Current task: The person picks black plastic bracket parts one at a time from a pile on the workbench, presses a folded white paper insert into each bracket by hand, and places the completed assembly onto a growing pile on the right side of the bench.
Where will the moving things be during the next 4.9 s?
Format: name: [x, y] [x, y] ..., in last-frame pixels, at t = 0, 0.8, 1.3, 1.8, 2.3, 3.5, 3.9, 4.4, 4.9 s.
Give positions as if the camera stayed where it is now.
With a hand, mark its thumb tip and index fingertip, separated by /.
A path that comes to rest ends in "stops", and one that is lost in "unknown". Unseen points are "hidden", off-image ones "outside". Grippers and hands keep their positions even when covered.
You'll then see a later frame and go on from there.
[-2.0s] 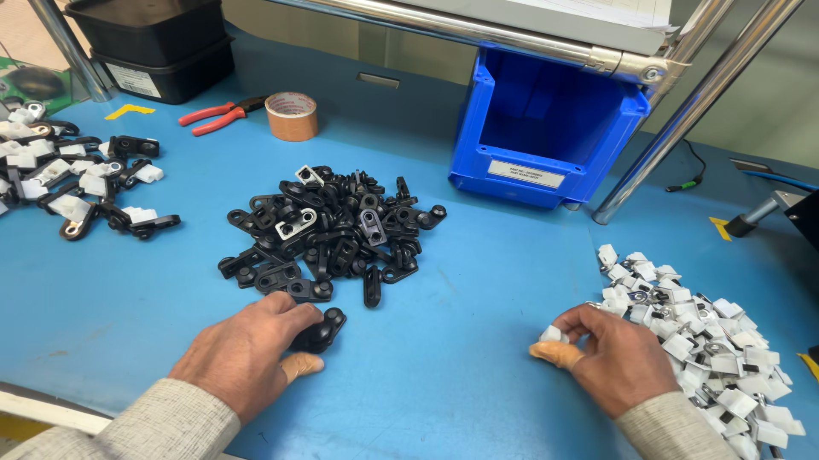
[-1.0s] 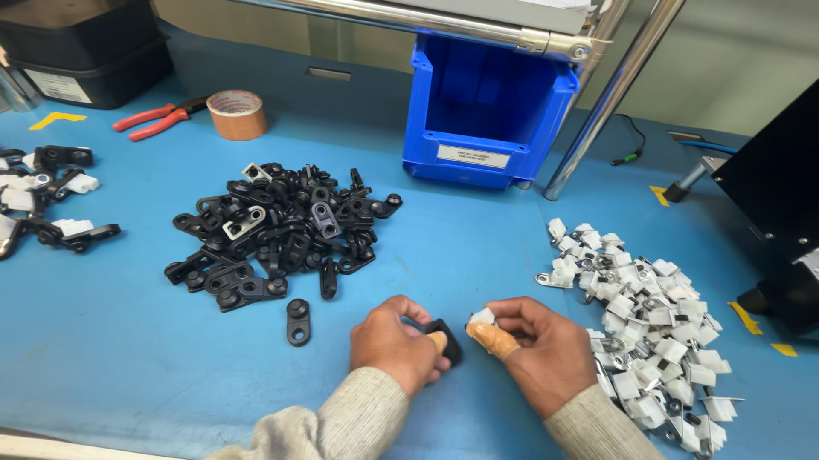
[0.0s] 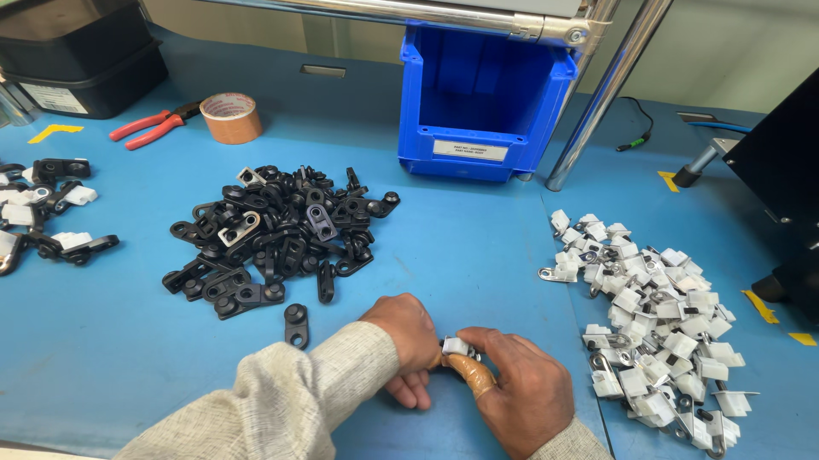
black plastic bracket: [442, 348] [434, 332] [438, 340] [436, 329] [434, 327] [438, 342] [437, 339] [431, 333] [429, 327]
white insert with metal tab: [457, 346] [446, 325] [444, 316] [445, 309] [447, 314] [433, 331] [433, 332] [430, 326] [426, 319]
left hand: [433, 347]/[426, 365] [442, 349]/[422, 355] [425, 325]/[426, 344] [436, 323]/[418, 311] [439, 336]/[434, 313] [437, 346]/[430, 309] [435, 350]/[436, 307] [435, 345]/[432, 309] [432, 330]/[425, 305]
right hand: [465, 363]/[465, 330] [445, 336]/[442, 303] [448, 327]/[439, 304] [447, 320]/[442, 294] [454, 314]/[450, 307] [458, 331]/[445, 319] [451, 327]/[451, 328] [453, 339]/[451, 320] [451, 331]/[448, 328]

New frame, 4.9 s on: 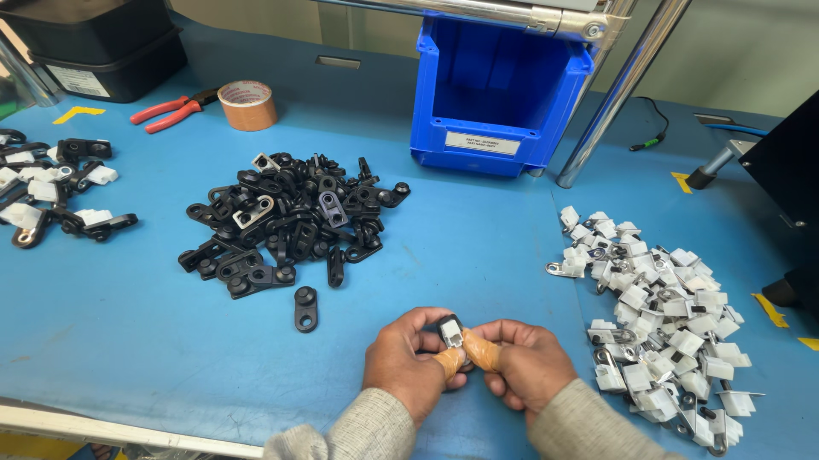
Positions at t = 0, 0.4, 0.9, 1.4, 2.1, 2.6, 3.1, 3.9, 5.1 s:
black plastic bracket: [454, 341] [451, 334] [447, 331] [450, 318] [458, 321] [465, 333] [472, 338] [470, 334] [346, 330]
white insert with metal tab: [452, 333] [446, 330] [453, 328] [450, 314] [458, 316] [465, 334] [474, 341] [472, 336] [339, 323]
left hand: [461, 347]/[452, 320] [454, 343]/[444, 317] [461, 346]/[447, 327] [445, 318]/[453, 322] [464, 323]/[456, 328] [473, 344]/[462, 344] [487, 355]/[467, 348] [481, 344]/[461, 346] [338, 339]/[335, 314]
right hand: [476, 345]/[472, 342] [477, 374]/[466, 348] [476, 328]/[467, 339] [486, 301]/[474, 322] [491, 304]/[471, 322] [494, 309]/[481, 319] [489, 308]/[484, 326] [505, 321]/[486, 324] [555, 292]/[561, 258]

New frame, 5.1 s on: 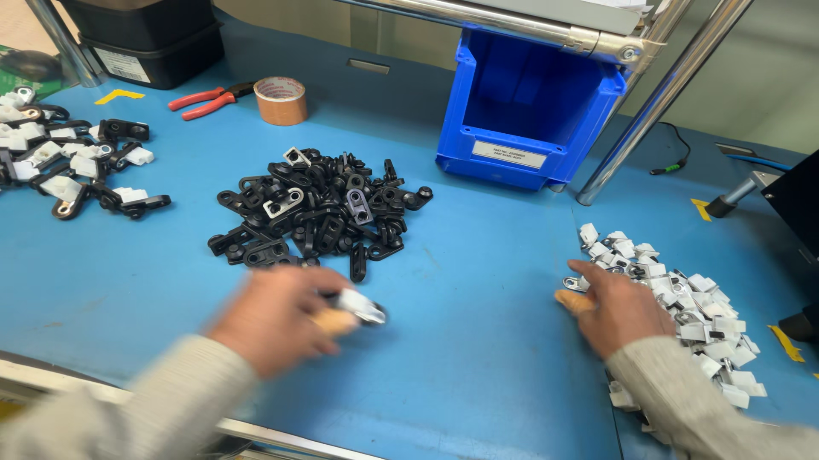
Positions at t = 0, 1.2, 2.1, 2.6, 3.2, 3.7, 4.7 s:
black plastic bracket: [365, 313] [177, 166] stops
white insert with metal tab: [360, 305] [169, 172] stops
black plastic bracket: hidden [328, 288] [480, 330] [472, 336] [466, 337] [461, 337] [472, 332]
white insert with metal tab: [578, 282] [526, 308] [500, 317] [483, 323] [473, 329] [470, 322] [474, 306]
left hand: [354, 323]/[352, 301] [348, 301]/[313, 282] [478, 340]/[468, 322] [461, 340]/[449, 336] [442, 329]/[447, 332] [452, 327]/[438, 340] [457, 310]/[457, 328]
right hand: [567, 301]/[576, 268] [517, 322]/[538, 300] [496, 332]/[502, 313] [486, 344]/[487, 308] [486, 348]/[481, 320] [471, 338]/[471, 317] [478, 318]/[471, 296]

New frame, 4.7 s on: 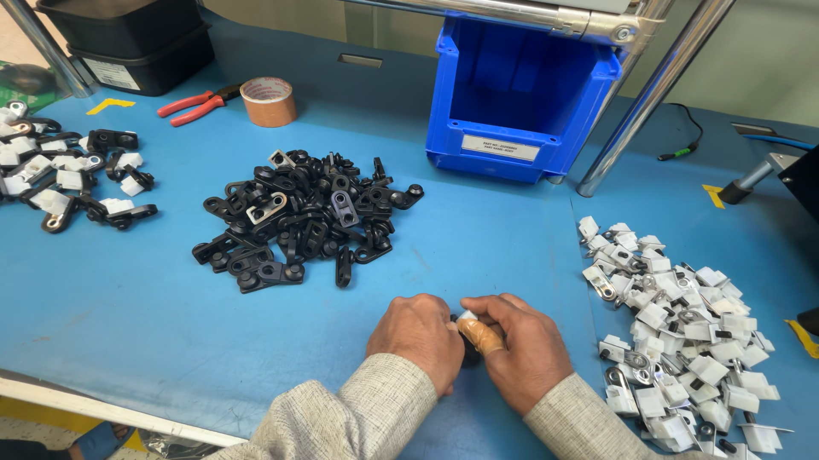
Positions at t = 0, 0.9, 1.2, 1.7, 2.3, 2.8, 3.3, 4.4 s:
black plastic bracket: [466, 348] [462, 342] [457, 329] [458, 326] [462, 336] [454, 325] [459, 327] [453, 314]
left hand: [448, 324]/[448, 343] [449, 327]/[449, 328] [458, 330]/[448, 310] [472, 347]/[454, 306] [463, 345]/[458, 311] [460, 339]/[449, 302] [459, 335]/[450, 309] [448, 316]/[451, 318]
right hand: [473, 331]/[466, 305] [468, 325]/[464, 305] [470, 323]/[464, 303] [471, 314]/[474, 305] [470, 326]/[469, 334] [483, 361]/[465, 314] [497, 346]/[476, 333] [500, 293]/[485, 303]

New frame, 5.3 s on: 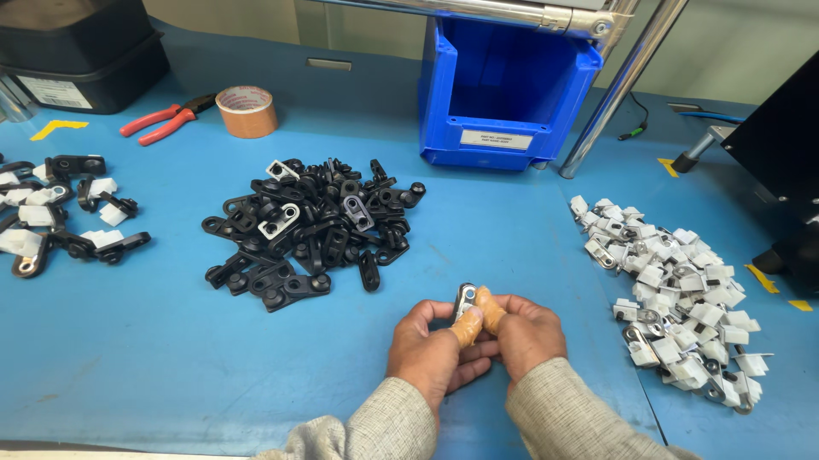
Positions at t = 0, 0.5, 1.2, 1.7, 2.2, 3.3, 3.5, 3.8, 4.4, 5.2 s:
black plastic bracket: [465, 305] [456, 296] [464, 299] [476, 306] [483, 317] [483, 306] [480, 307] [488, 304] [492, 304] [472, 316]
white insert with metal tab: [466, 304] [456, 293] [465, 300] [477, 305] [485, 318] [485, 306] [481, 308] [489, 304] [494, 302] [473, 313]
left hand: [474, 308]/[469, 315] [457, 309]/[464, 307] [477, 308]/[464, 310] [489, 317]/[471, 315] [499, 327]/[477, 320] [489, 310]/[476, 315] [490, 309]/[476, 314] [495, 311]/[479, 311] [492, 299]/[485, 312] [471, 328]/[467, 311]
right hand: [490, 312]/[480, 307] [474, 300]/[469, 298] [485, 290]/[481, 294] [487, 290]/[484, 300] [492, 308]/[488, 309] [504, 285]/[493, 299] [491, 301]/[488, 303] [521, 303]/[503, 295] [507, 323]/[508, 280] [486, 331]/[477, 308]

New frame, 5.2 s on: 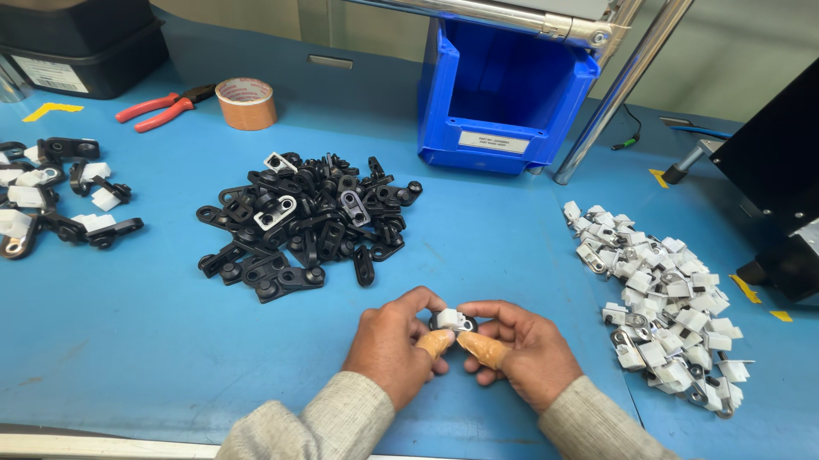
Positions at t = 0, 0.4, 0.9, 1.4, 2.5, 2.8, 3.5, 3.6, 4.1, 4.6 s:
black plastic bracket: [450, 323] [260, 238] [204, 225] [142, 211] stops
white insert with metal tab: [452, 319] [260, 231] [198, 217] [130, 201] stops
black plastic bracket: [215, 217] [215, 217] [215, 217] [176, 238] [442, 322] [470, 307] [467, 331] [467, 329] [446, 323] [447, 322]
white insert with metal tab: [614, 313] [611, 308] [534, 316] [531, 337] [511, 313] [510, 311] [479, 316] [477, 318] [466, 325] [459, 327]
left hand: [450, 336]/[447, 317] [248, 250]/[232, 235] [171, 222]/[160, 198] [188, 262]/[158, 242] [429, 320]/[429, 305] [457, 317]/[453, 290] [462, 340]/[447, 334] [463, 338]/[442, 321] [436, 328]/[436, 333] [434, 310]/[438, 332]
right hand: [468, 340]/[461, 313] [607, 328]/[597, 300] [526, 327]/[535, 298] [519, 347]/[525, 320] [518, 332]/[524, 304] [505, 319]/[521, 301] [475, 331]/[488, 306] [473, 331]/[484, 305] [475, 344]/[473, 317] [474, 341]/[463, 314]

